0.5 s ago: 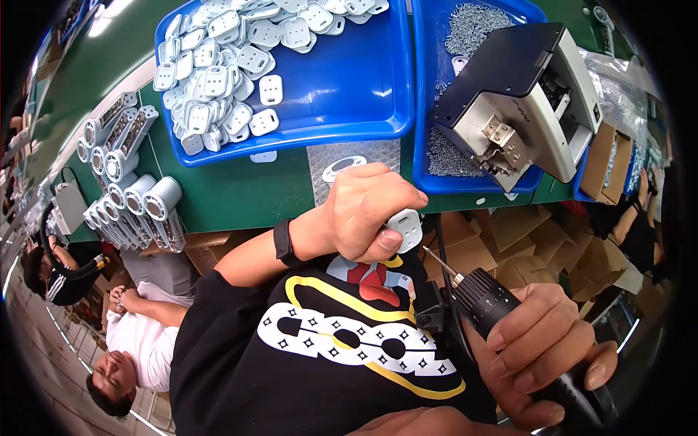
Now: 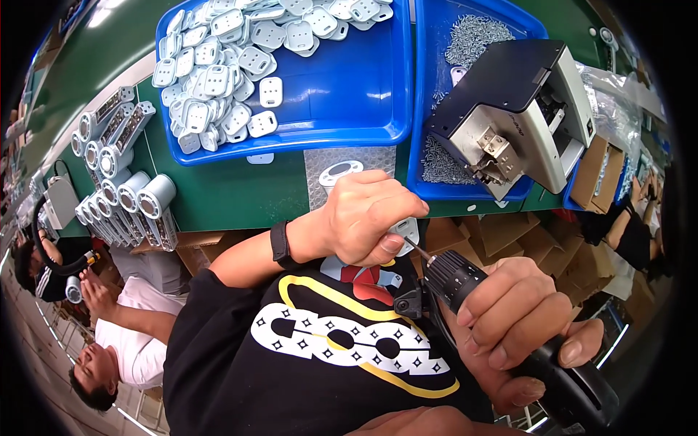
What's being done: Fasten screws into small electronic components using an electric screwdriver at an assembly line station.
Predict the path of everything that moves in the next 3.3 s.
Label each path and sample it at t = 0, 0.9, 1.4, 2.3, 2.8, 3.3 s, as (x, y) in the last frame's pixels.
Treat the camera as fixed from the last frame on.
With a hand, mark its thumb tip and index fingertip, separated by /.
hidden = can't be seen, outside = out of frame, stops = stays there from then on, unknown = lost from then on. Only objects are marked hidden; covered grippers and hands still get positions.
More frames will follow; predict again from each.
black electric screwdriver: (510, 329) (572, 264) (504, 343) (530, 247) (546, 164) (533, 188)
pale blue handheld fan body: (386, 216) (388, 217) (386, 217) hidden hidden outside
left hand: (406, 238)/(420, 209) (405, 233)/(420, 202) (402, 230)/(417, 202) (393, 161)/(411, 148) outside (177, 113)/(175, 80)
right hand: (508, 416)/(574, 354) (599, 285)/(624, 248) outside/(577, 388) (505, 291)/(522, 246) (525, 181)/(557, 141) (473, 195)/(518, 135)

